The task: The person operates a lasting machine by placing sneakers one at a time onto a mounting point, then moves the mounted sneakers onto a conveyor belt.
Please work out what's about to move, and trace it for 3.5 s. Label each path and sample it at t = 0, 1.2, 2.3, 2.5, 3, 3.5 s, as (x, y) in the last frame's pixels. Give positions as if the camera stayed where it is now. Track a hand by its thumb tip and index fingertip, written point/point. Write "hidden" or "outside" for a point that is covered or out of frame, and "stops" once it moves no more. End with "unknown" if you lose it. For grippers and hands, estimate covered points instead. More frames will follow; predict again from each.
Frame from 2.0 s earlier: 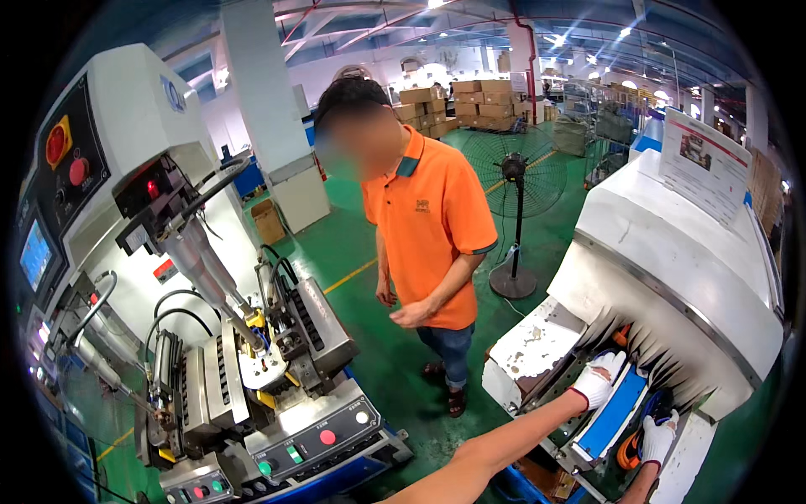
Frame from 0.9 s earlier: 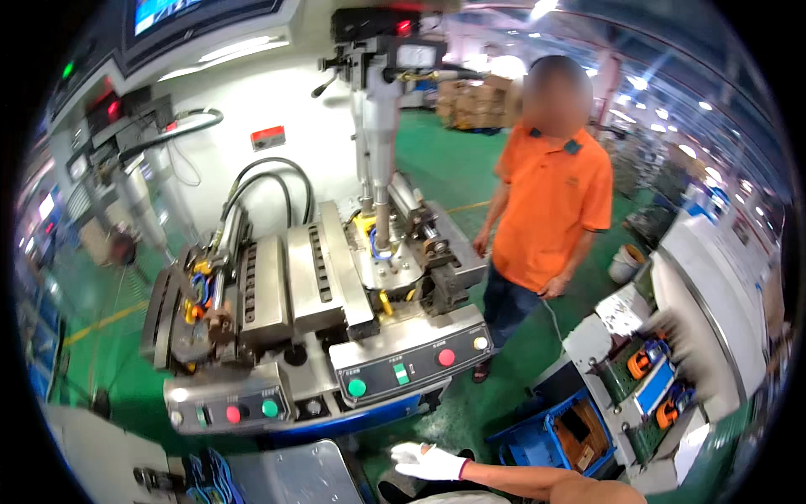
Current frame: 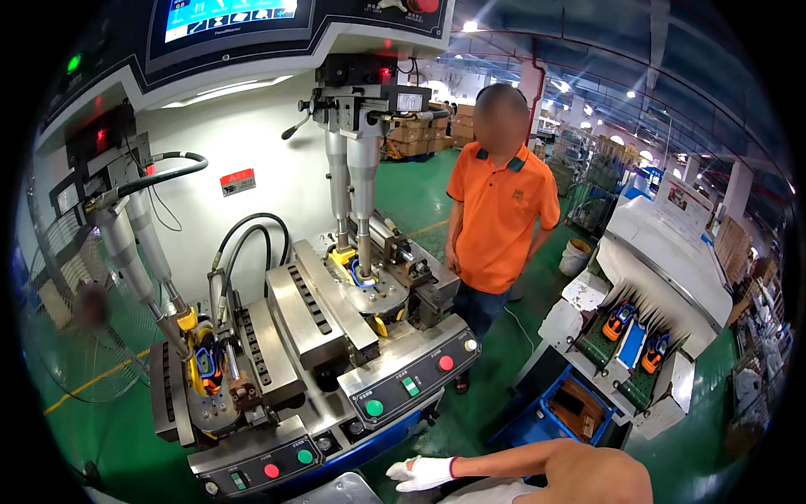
black, blue and orange sneaker: (206, 363) (206, 363) (206, 363) (206, 363) (216, 350) (192, 344)
black, blue and orange sneaker: hidden hidden (350, 346) (343, 347) (334, 350) (340, 327)
left hand: outside outside (239, 359)/(221, 336) (219, 393)/(198, 378) (221, 355)/(200, 348) (188, 357)/(163, 351)
right hand: (397, 489)/(388, 475) (368, 282)/(367, 227) (371, 403)/(359, 398) (365, 400)/(353, 395) (378, 396)/(363, 383) (358, 404)/(358, 405)

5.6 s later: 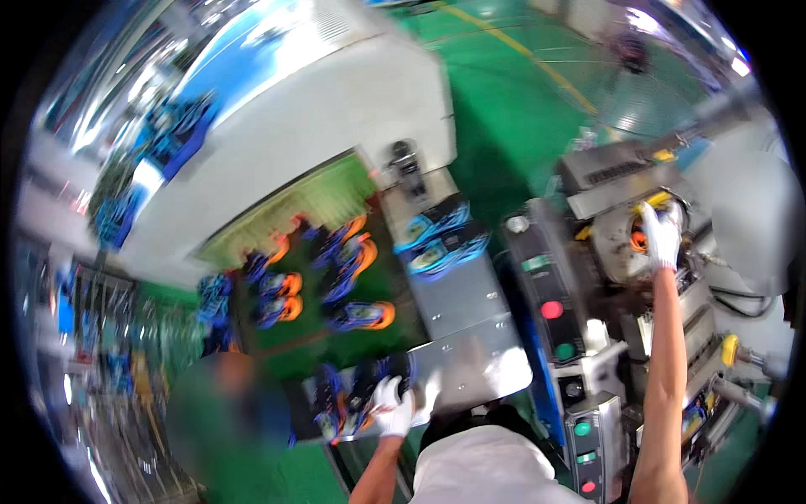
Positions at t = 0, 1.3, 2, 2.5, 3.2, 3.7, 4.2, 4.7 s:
black, blue and orange sneaker: (392, 382) hidden hidden hidden hidden hidden (420, 388) (449, 503)
black, blue and orange sneaker: (707, 381) (707, 381) (707, 381) (690, 389) (559, 442) (424, 394) (455, 388) (447, 392)
black, blue and orange sneaker: (647, 232) (691, 228) stops
black, blue and orange sneaker: hidden hidden outside outside (699, 425) (696, 392) (708, 439) (708, 439)
left hand: (408, 393)/(397, 381) (353, 298)/(350, 302) (626, 495)/(654, 494) (682, 402)/(697, 373) (516, 429)/(537, 401) (411, 406)/(392, 384) (409, 424)/(399, 398) (401, 385)/(397, 359)
right hand: (643, 206)/(651, 206) (461, 428)/(496, 411) (557, 501)/(561, 491) outside (695, 421)/(694, 418) (684, 382)/(678, 386) (560, 446)/(598, 427) (433, 397)/(440, 402)

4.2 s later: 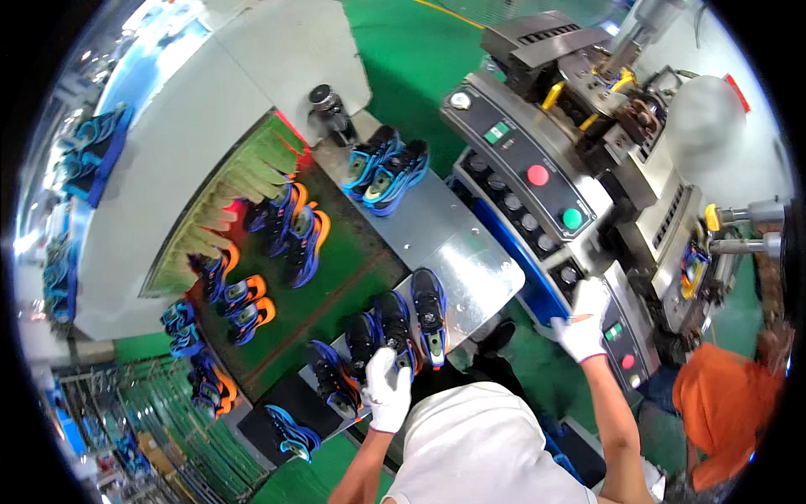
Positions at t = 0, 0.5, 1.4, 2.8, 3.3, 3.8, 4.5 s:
black, blue and orange sneaker: (397, 333) (492, 428) outside stops
black, blue and orange sneaker: (429, 315) (426, 326) outside outside stops
black, blue and orange sneaker: hidden hidden hidden hidden hidden (628, 281) (636, 256)
left hand: (407, 373)/(383, 352) (378, 341)/(361, 318) outside (275, 259)/(274, 259) (452, 298)/(456, 277) (525, 165)/(524, 138) (542, 142)/(551, 119)
right hand: (560, 320)/(585, 284) (415, 336)/(424, 339) outside (441, 342)/(457, 325) (422, 300)/(422, 282) (582, 313)/(569, 300) (606, 297)/(598, 273)

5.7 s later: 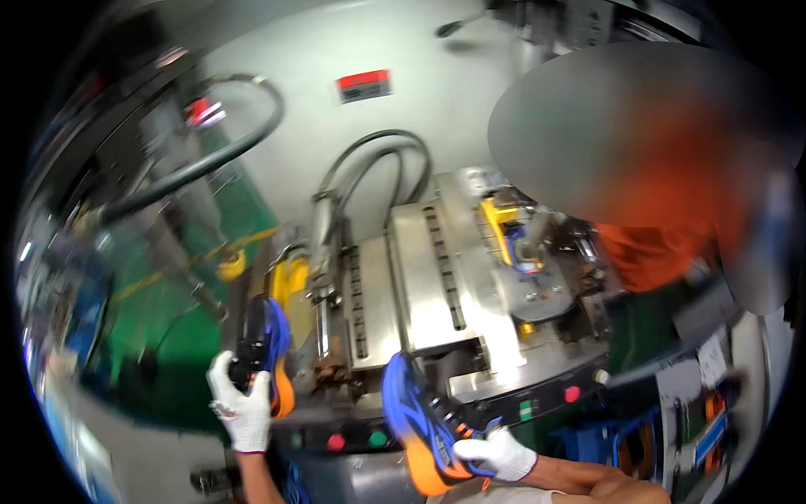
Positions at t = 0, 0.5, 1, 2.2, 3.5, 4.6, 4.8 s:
black, blue and orange sneaker: (521, 248) (521, 248) (521, 248) (521, 248) (521, 248) (458, 440) (408, 497)
black, blue and orange sneaker: (432, 426) (263, 323) (286, 302) (253, 321) stops
black, blue and orange sneaker: hidden hidden hidden hidden (590, 439) (505, 278) (476, 267)
left hand: (256, 381)/(225, 360) outside outside outside (515, 340)/(495, 318) (444, 476)/(410, 459) outside
right hand: (447, 449)/(439, 441) (270, 310)/(273, 300) (281, 302)/(295, 293) outside/(436, 484) (584, 456)/(580, 439) (503, 282)/(503, 278) (471, 272)/(478, 268)

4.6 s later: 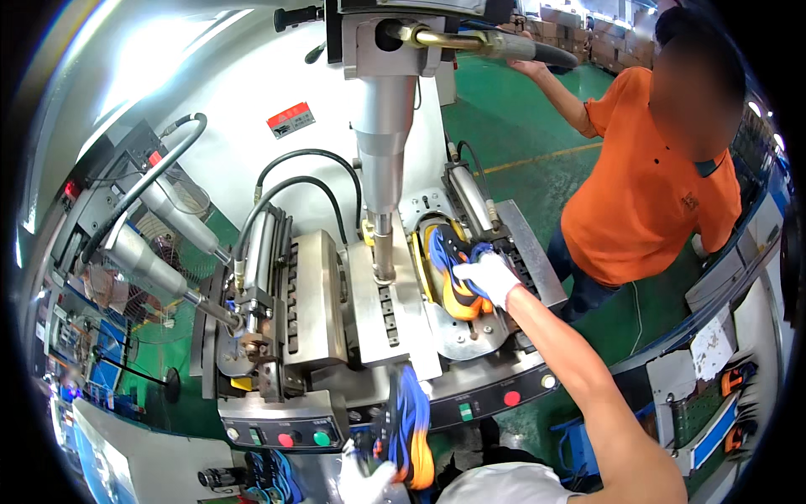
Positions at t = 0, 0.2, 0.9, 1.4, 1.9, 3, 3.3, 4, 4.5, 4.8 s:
black, blue and orange sneaker: (403, 431) (377, 485) outside outside stops
black, blue and orange sneaker: (456, 271) (442, 262) (445, 256) stops
black, blue and orange sneaker: hidden hidden hidden hidden hidden (343, 450) (343, 453) (371, 469) (371, 461) (356, 441)
left hand: (390, 465)/(363, 446) outside outside outside outside (273, 478)/(259, 468) (269, 475)/(255, 464) (287, 477)/(270, 463) (289, 463)/(273, 447) (277, 464)/(265, 451)
right hand: (458, 275)/(462, 271) (440, 266)/(449, 262) (440, 429)/(416, 406) outside outside (372, 480)/(361, 465) (370, 477)/(360, 470) (402, 488)/(388, 473) (400, 480)/(387, 463) (378, 478)/(370, 454)

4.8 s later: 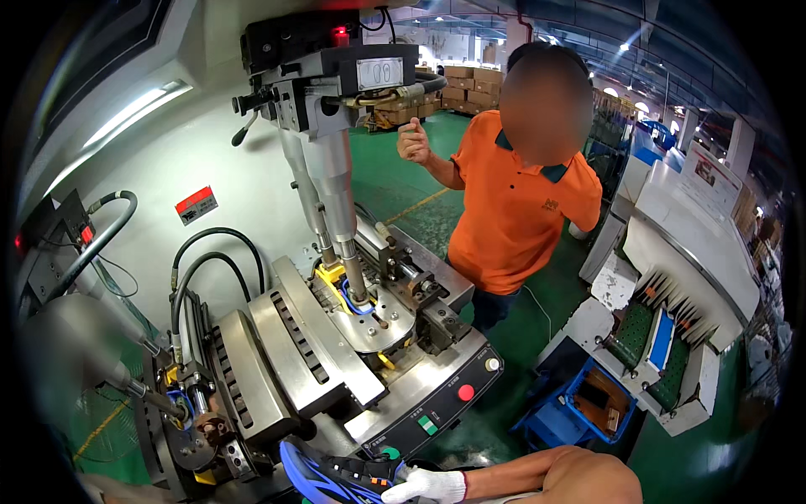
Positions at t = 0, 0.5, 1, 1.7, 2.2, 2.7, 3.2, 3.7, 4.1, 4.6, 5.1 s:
black, blue and orange sneaker: (180, 406) (180, 406) (180, 406) (190, 450) (200, 483) outside outside outside outside outside outside
black, blue and orange sneaker: (343, 476) (347, 477) (377, 470) (350, 437) (333, 486) (226, 425) (238, 385) (197, 403) stops
left hand: outside outside outside/(239, 490) (213, 409)/(192, 397) outside/(178, 495) outside outside outside outside unknown
right hand: (382, 503)/(361, 489) (384, 502)/(365, 492) (408, 483)/(383, 468) (394, 488)/(392, 487) (367, 499)/(358, 493) (223, 423)/(224, 414) (230, 390)/(237, 382) (279, 502)/(248, 467) outside outside outside

